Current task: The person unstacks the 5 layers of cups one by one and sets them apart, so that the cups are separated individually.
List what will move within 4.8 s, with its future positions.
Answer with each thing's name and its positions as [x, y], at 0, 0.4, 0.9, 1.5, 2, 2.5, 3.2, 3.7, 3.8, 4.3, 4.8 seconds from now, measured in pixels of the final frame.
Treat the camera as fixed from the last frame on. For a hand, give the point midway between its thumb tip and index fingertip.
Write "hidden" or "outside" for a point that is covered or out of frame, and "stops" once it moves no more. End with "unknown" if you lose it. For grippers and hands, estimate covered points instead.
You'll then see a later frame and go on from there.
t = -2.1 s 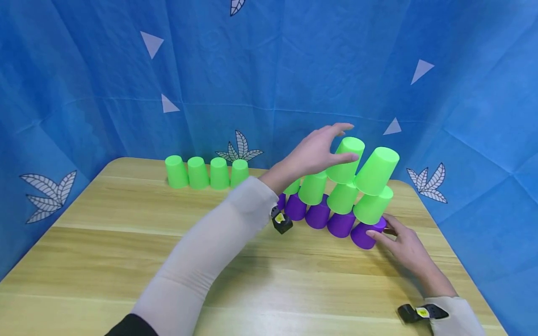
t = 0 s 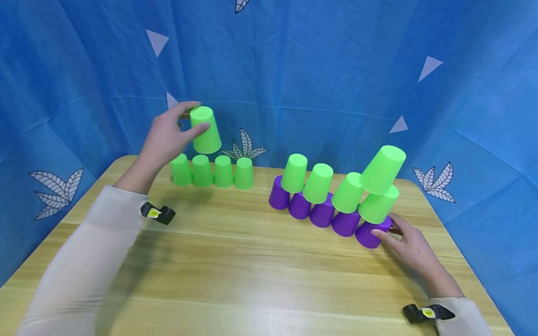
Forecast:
green plastic cup: hidden [168, 138] [146, 148] [154, 163] [160, 167] stops

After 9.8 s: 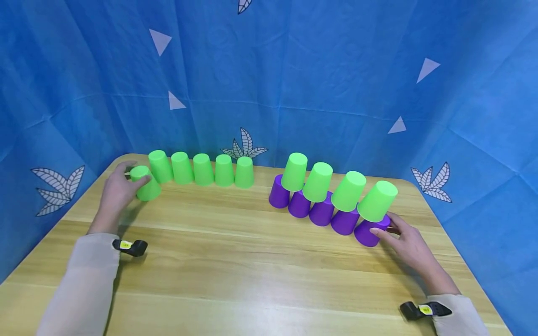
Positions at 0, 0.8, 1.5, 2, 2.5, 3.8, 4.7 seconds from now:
green plastic cup: [294, 172] [294, 172] [294, 172] [294, 172] [294, 173] [225, 172] [176, 179]
left hand: [145, 168] [164, 160] [228, 168] [277, 163] [305, 159] [231, 158] [180, 166]

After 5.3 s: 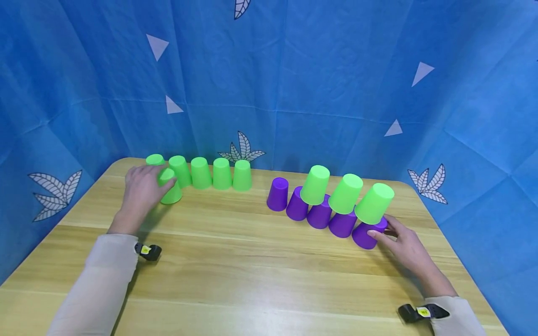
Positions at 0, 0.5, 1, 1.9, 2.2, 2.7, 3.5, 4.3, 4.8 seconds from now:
green plastic cup: [315, 185] [315, 185] [315, 185] [315, 185] [315, 185] [315, 185] [314, 185] [308, 185] [274, 183]
left hand: [174, 172] [172, 173] [173, 172] [209, 170] [238, 170] [282, 171] [324, 173] [319, 173] [284, 171]

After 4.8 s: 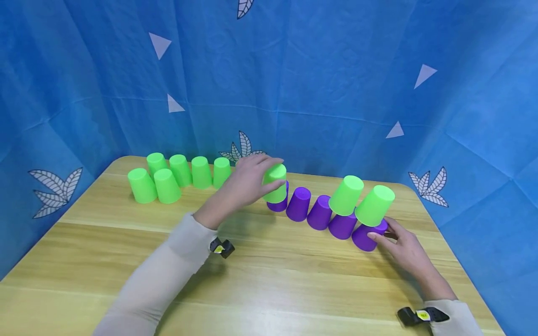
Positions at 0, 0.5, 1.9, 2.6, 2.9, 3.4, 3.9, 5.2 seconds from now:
green plastic cup: [275, 183] [239, 180] [192, 184] stops
left hand: [285, 171] [247, 168] [199, 172] [198, 174] [198, 174] [198, 173] [218, 170] [348, 184]

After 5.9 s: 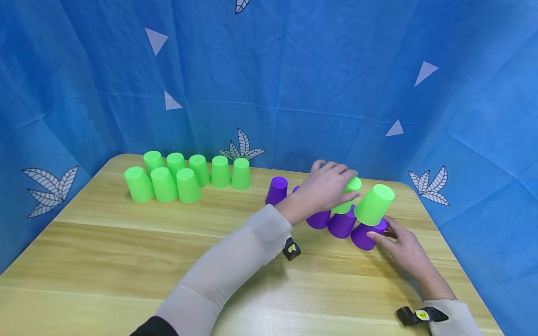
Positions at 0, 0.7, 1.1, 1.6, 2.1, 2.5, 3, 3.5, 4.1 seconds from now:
green plastic cup: [346, 194] [304, 185] [269, 184] [232, 181] [216, 183] [211, 186] [211, 187] [212, 187] [215, 195]
left hand: [357, 183] [313, 175] [278, 172] [240, 169] [223, 170] [219, 173] [218, 174] [220, 173] [230, 174]

